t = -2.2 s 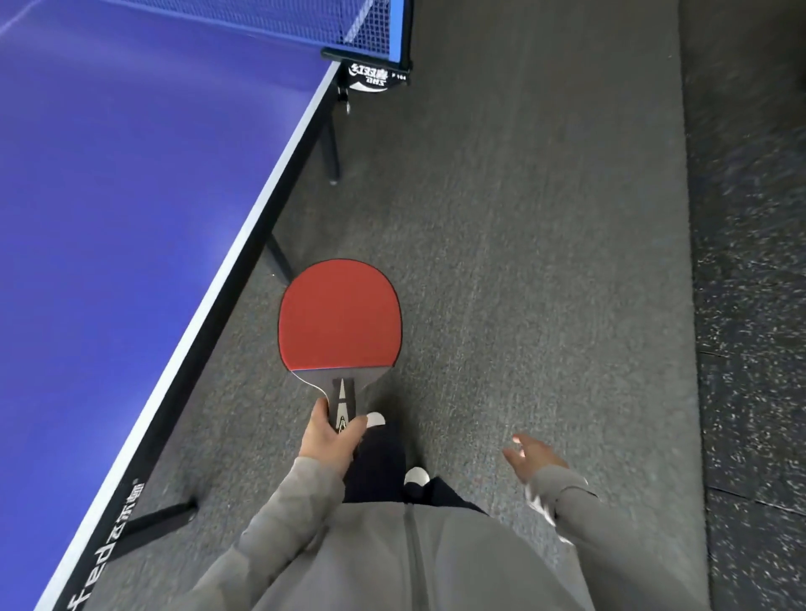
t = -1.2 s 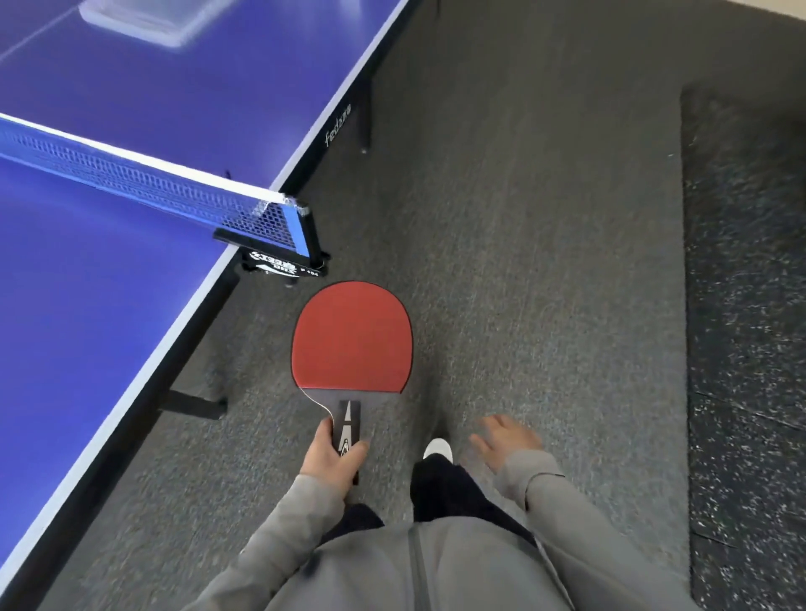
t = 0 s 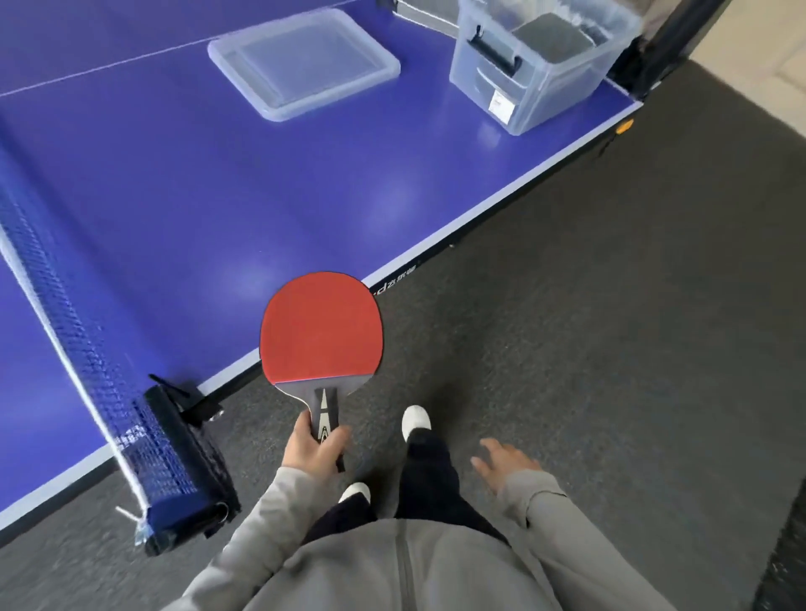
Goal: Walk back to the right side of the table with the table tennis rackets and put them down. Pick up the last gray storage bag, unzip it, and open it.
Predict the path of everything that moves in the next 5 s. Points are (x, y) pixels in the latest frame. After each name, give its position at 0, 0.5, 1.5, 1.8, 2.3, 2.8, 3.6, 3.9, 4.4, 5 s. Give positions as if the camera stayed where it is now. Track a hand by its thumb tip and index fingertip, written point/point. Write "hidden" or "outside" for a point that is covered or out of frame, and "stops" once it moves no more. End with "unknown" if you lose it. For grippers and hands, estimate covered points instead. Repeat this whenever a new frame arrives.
red table tennis rackets: (322, 345) (259, 289) (161, 249) stops
left hand: (349, 428)/(336, 426) (322, 329)/(313, 341) (209, 283)/(202, 287) (207, 285)/(190, 295) (204, 286)/(188, 299) (204, 282)/(175, 298) (362, 204)/(316, 185) (443, 162)/(403, 143) (493, 92)/(456, 79) outside
right hand: (474, 456)/(481, 441) (454, 291)/(453, 282) (309, 232)/(307, 198) (311, 240)/(308, 207) (313, 244)/(308, 209) (313, 244)/(308, 208) (411, 196)/(412, 171) (488, 172)/(492, 147) (565, 101)/(574, 82) (576, 16)/(579, 1)

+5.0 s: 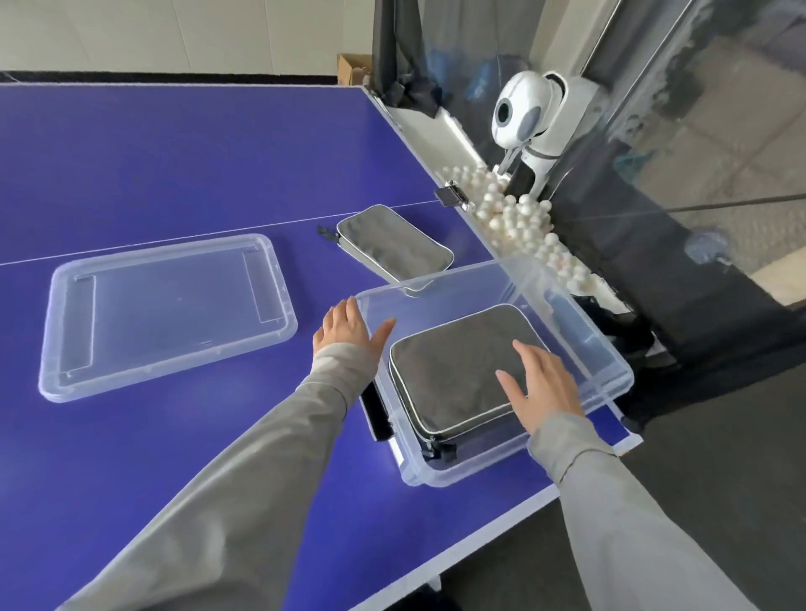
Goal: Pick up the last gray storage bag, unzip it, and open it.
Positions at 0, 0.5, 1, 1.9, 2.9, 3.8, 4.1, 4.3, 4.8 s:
gray zippered storage bag: (394, 246) (394, 246) (395, 253) (410, 197) outside outside outside outside outside
left hand: (390, 318)/(348, 295) (389, 289)/(362, 294) (378, 297)/(358, 304) (353, 279)/(342, 278) outside outside outside outside outside
right hand: (502, 369)/(517, 340) (471, 245)/(476, 229) (429, 251)/(447, 248) (462, 188)/(458, 181) outside outside outside outside outside

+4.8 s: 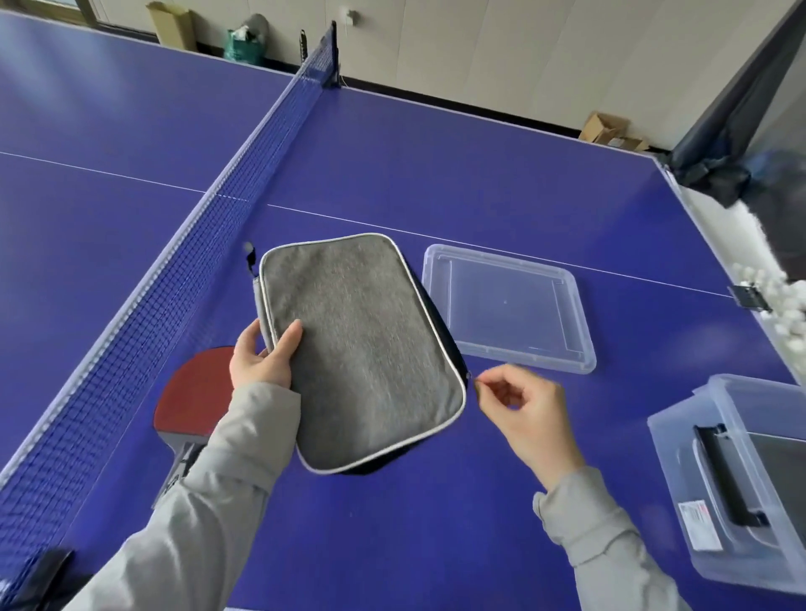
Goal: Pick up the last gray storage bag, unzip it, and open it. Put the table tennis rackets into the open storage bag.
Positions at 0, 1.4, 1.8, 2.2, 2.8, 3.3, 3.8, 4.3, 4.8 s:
red table tennis rackets: (196, 406) (196, 406) (196, 406) (196, 406) (196, 406) (196, 406) (196, 406) (211, 404) (259, 404)
gray zippered storage bag: (359, 353) (467, 442) (482, 457) (438, 479) (429, 467) (425, 465) stops
left hand: (296, 322)/(275, 314) (422, 413)/(391, 379) (453, 454)/(459, 413) (324, 479)/(319, 452) (408, 491)/(371, 447) (393, 497)/(365, 443) (208, 481)/(154, 461) (201, 465)/(175, 468) (250, 462)/(236, 477)
right hand: (480, 389)/(477, 393) (523, 429)/(509, 415) (504, 461)/(503, 443) (547, 489)/(538, 478) (462, 497)/(479, 452) (459, 502)/(473, 459) (490, 507)/(509, 468) (519, 542)/(539, 507) (516, 514)/(536, 509)

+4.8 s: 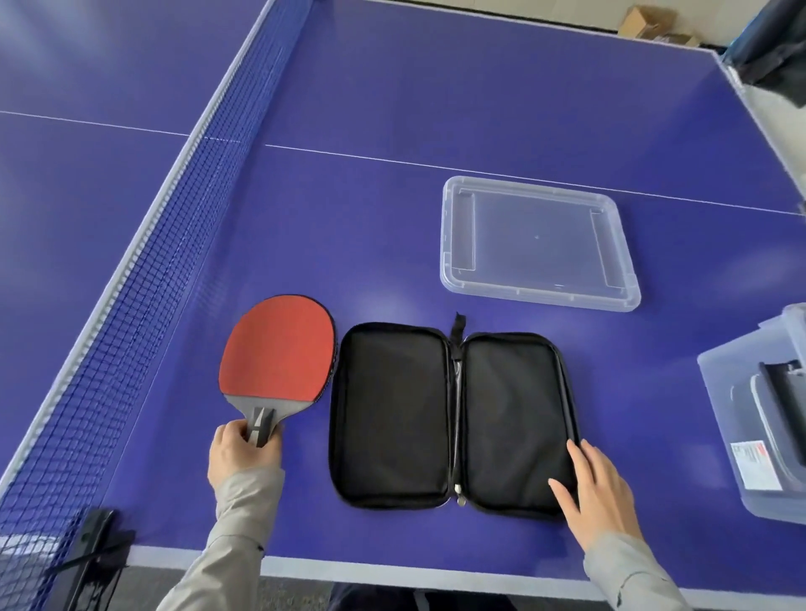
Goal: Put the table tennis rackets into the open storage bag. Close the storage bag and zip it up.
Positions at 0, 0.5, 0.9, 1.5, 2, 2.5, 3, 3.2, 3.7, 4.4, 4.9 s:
red table tennis rackets: (276, 363) (485, 394) (516, 400) (516, 402) (516, 402) hidden hidden hidden hidden hidden hidden
gray zippered storage bag: (455, 420) (455, 420) (455, 420) (455, 420) (457, 418) (538, 421) (521, 420) (523, 422) (536, 427) (543, 387) (533, 385)
left hand: (274, 421)/(261, 436) (484, 451)/(470, 465) (522, 456)/(503, 464) (467, 458)/(427, 452) (366, 491)/(354, 468) (607, 530)/(606, 507) (484, 413)/(448, 408) (494, 402)/(463, 406) (524, 412)/(500, 407) (535, 394)/(502, 404) (524, 390)/(496, 400)
right hand: (557, 465)/(574, 455) (558, 487)/(572, 446) (557, 520)/(568, 473) (595, 476)/(609, 441) (621, 478)/(622, 445) (596, 421)/(585, 425) (577, 432)/(581, 423) (583, 431)/(583, 422) (599, 430)/(596, 415) (583, 488)/(610, 494) (628, 490)/(639, 499)

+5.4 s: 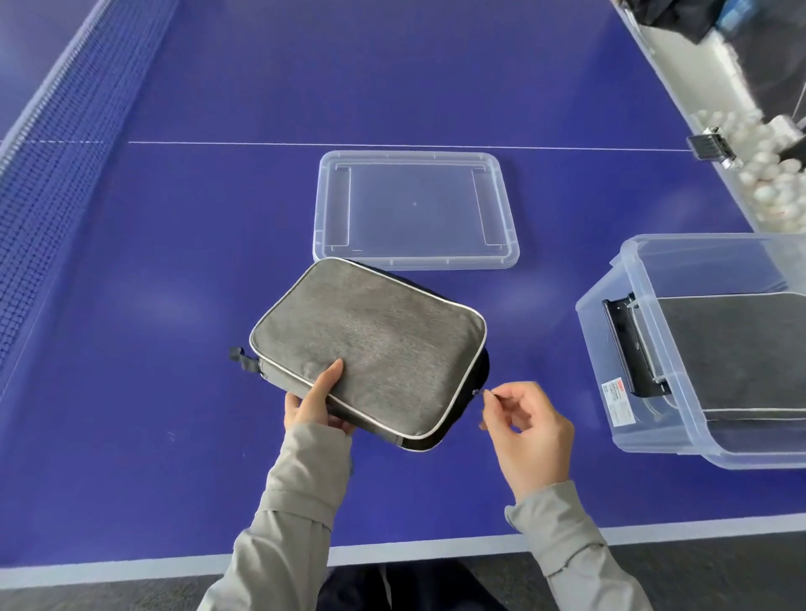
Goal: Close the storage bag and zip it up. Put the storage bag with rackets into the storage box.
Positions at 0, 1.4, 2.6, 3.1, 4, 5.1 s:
gray zippered storage bag: (369, 350) (366, 403) (308, 394) (254, 318) (322, 341) (705, 535)
left hand: (343, 364)/(327, 374) (325, 423)/(318, 337) (291, 394)/(270, 347) (235, 348)/(216, 334) (157, 293)/(194, 293) (548, 527)/(510, 452)
right hand: (485, 393)/(492, 400) (476, 295)/(477, 289) (373, 293)/(385, 271) (342, 333)/(371, 319) (411, 358)/(442, 327) outside

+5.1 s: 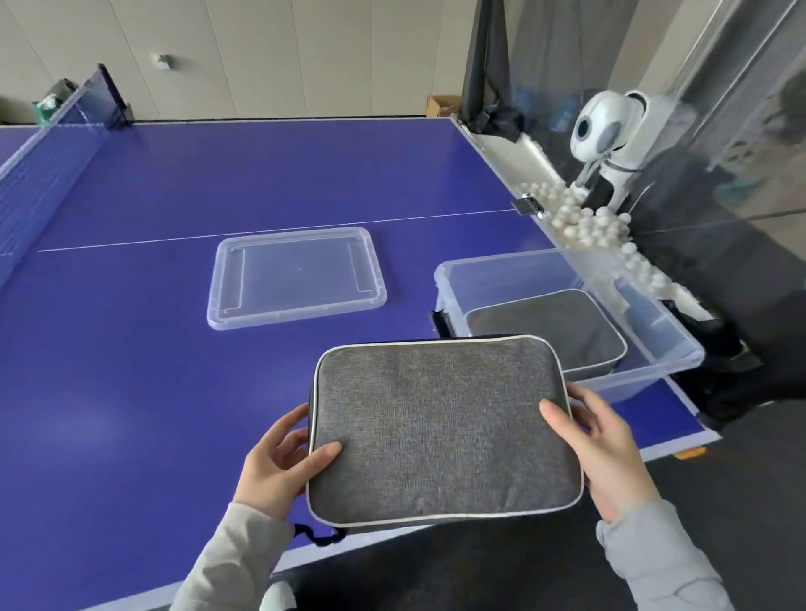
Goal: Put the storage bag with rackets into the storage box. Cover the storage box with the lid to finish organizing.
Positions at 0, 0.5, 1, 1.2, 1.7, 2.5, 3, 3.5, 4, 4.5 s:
gray zippered storage bag: (443, 431) (549, 377) (580, 297) (568, 303) (550, 324) (551, 320) (551, 320) hidden hidden hidden
clear plastic box lid: (297, 275) (297, 275) (297, 275) (297, 275) (297, 275) (297, 275) (297, 275) (297, 275) (297, 273) (299, 242)
left hand: (343, 455)/(317, 409) (470, 403)/(429, 363) (520, 322)/(491, 292) (529, 324)/(492, 301) (516, 346)/(479, 331) (519, 322)/(475, 304) (311, 296)/(286, 294) (237, 296)/(203, 305) (240, 294)/(206, 307) (236, 264)/(207, 281)
right hand: (544, 407)/(542, 383) (648, 348)/(643, 342) (640, 278)/(643, 269) (620, 286)/(624, 276) (593, 314)/(597, 293) (593, 309)/(611, 282) (430, 241)/(440, 223) (373, 271)/(390, 267) (358, 279)/(382, 271) (374, 240)/(393, 231)

